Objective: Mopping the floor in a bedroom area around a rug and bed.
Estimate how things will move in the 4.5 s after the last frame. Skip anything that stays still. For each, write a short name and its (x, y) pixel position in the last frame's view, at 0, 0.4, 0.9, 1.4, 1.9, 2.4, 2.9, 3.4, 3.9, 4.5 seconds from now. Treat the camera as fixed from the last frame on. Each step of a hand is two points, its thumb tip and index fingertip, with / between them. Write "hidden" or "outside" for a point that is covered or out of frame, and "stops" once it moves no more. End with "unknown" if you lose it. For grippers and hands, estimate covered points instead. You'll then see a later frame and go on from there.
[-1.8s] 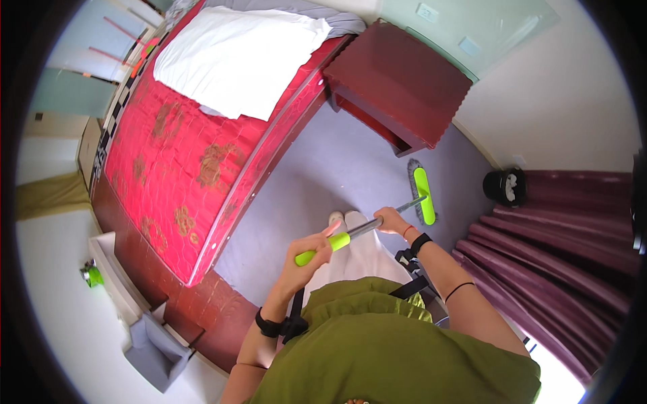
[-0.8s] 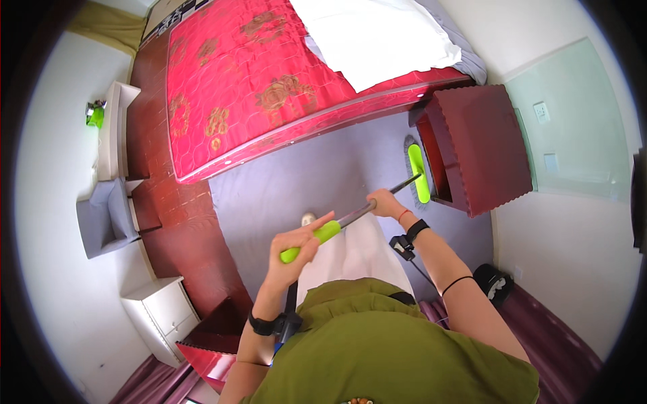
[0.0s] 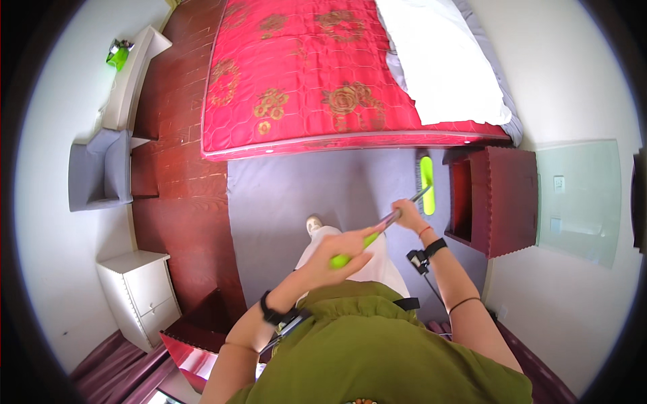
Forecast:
green flat mop with metal handle: (414, 199) (333, 187) (262, 218) (381, 230) (354, 246) (397, 258) (242, 219) (255, 255) (296, 272) (274, 293)
left hand: (368, 257)/(351, 263) (249, 236)/(244, 247) (169, 337)/(175, 332) (313, 273)/(301, 279) (294, 358)/(273, 362) (341, 275)/(328, 273) (148, 251)/(141, 255) (142, 273)/(135, 267) (204, 286)/(195, 284) (151, 293)/(144, 288)
right hand: (393, 216)/(395, 215) (320, 211)/(326, 207) (266, 251)/(275, 247) (365, 244)/(367, 244) (328, 264)/(335, 261) (380, 258)/(382, 258) (245, 232)/(245, 228) (254, 253)/(259, 253) (285, 262)/(288, 262) (248, 268)/(253, 271)

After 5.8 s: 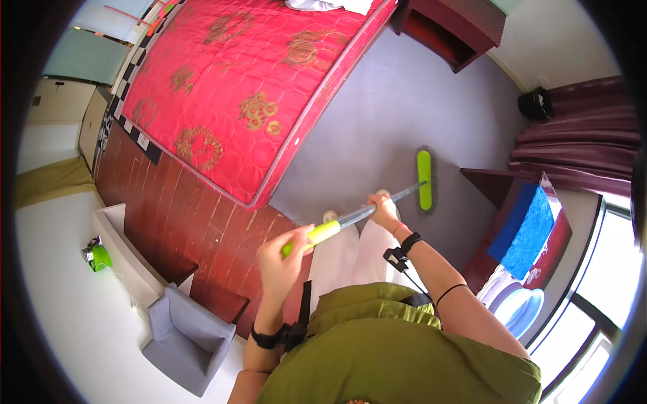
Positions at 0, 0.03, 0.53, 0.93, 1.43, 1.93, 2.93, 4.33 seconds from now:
green flat mop with metal handle: (397, 196) (389, 196) (295, 234) (412, 225) (376, 254) (391, 239) (249, 332) (330, 339)
left hand: (308, 233)/(312, 229) (293, 241)/(297, 235) (202, 356)/(207, 337) (336, 307)/(334, 315) (358, 369)/(345, 379) (370, 371)/(351, 383) outside (254, 392)/(250, 393)
right hand: (365, 208)/(373, 207) (355, 208)/(365, 208) (286, 253)/(286, 249) (386, 234)/(384, 230) (347, 265)/(354, 261) (374, 250)/(375, 246) (262, 330)/(259, 329) (317, 319)/(324, 320)

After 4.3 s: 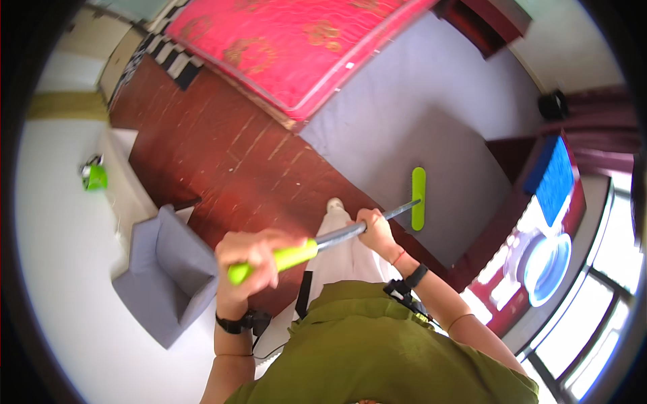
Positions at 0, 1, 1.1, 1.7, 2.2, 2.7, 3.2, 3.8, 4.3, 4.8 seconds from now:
green flat mop with metal handle: (389, 214) (389, 218) (387, 217) (415, 251) (381, 251) (409, 267) (275, 246) (267, 271) (273, 260) (244, 282)
left hand: (274, 264)/(260, 276) (305, 287)/(303, 295) (309, 307)/(297, 318) (392, 242)/(395, 247) (292, 297)/(296, 306) (351, 270)/(360, 270) (157, 306)/(176, 317) (158, 340)/(167, 343) (173, 317)/(187, 330) (148, 395)/(158, 395)
right hand: (352, 223)/(362, 225) (337, 229)/(347, 230) (335, 232)/(343, 232) (413, 254)/(413, 251) (347, 253)/(356, 256) (390, 264)/(391, 264) (270, 246)/(272, 244) (271, 269)/(273, 268) (268, 261)/(269, 258) (231, 285)/(232, 282)

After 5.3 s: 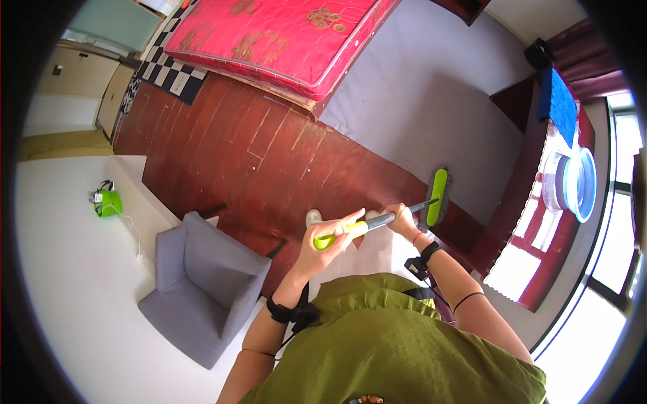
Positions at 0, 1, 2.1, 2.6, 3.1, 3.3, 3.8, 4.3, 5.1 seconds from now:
green flat mop with metal handle: (413, 208) (293, 219) (423, 303) (396, 296) (396, 299) (416, 311) (354, 277) (356, 258) (205, 191)
left hand: (344, 234)/(338, 241) (162, 198)/(173, 209) (368, 307)/(376, 302) (328, 302)/(342, 285) (334, 307)/(344, 292) (362, 319)/(370, 306) (256, 314)/(259, 295) (272, 297)/(274, 278) (128, 225)/(129, 221)
right hand: (384, 216)/(385, 217) (268, 219)/(268, 217) (393, 288)/(400, 285) (359, 278)/(363, 273) (365, 284)/(367, 279) (389, 294)/(390, 290) (311, 266)/(310, 259) (321, 247)/(323, 244) (193, 204)/(195, 200)

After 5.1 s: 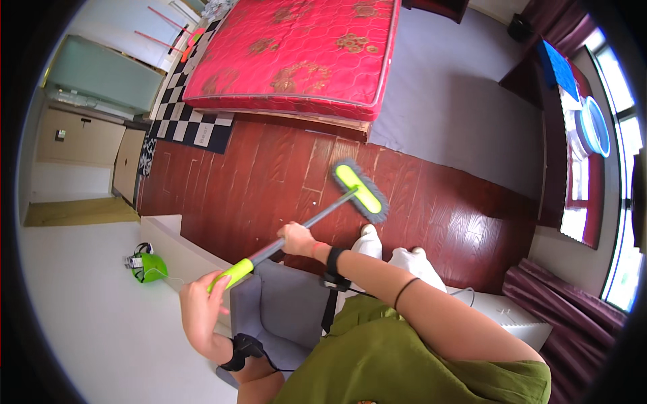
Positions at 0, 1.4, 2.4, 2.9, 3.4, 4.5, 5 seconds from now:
green flat mop with metal handle: (311, 222) (362, 145) (312, 167) (336, 172) (408, 269) (422, 304) (395, 329)
left hand: (229, 279)/(227, 274) (259, 129)/(264, 124) (220, 128)/(230, 125) (261, 111)/(267, 108) (391, 213)/(398, 204) (445, 275)/(454, 267) (403, 295)/(410, 290)
right hand: (284, 245)/(284, 241) (320, 173)/(325, 172) (284, 170)/(287, 169) (311, 161)/(314, 158) (394, 241)/(394, 241) (411, 259)/(411, 261) (387, 295)/(387, 296)

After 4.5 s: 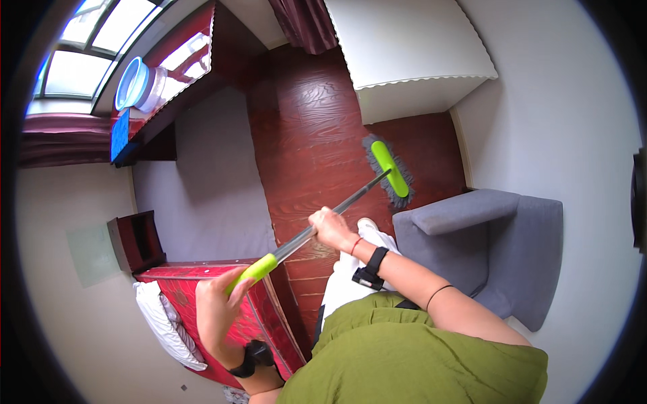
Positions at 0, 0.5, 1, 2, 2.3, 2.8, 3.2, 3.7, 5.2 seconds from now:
green flat mop with metal handle: (341, 208) (406, 191) (277, 226) (310, 290) (302, 315) (333, 313) (372, 301) (291, 314) (279, 323)
left hand: (250, 279)/(244, 269) (334, 246)/(330, 235) (192, 289)/(196, 284) (230, 319)/(231, 307) (233, 358)/(230, 344) (267, 350)/(266, 338) (317, 333)/(317, 323) (229, 344)/(227, 339) (243, 376)/(240, 375)
right hand: (315, 228)/(317, 227) (382, 205)/(383, 205) (263, 241)/(263, 240) (292, 285)/(293, 284) (285, 308)/(286, 308) (318, 305)/(319, 305) (364, 302)/(365, 298) (283, 318)/(281, 315) (276, 337)/(274, 335)

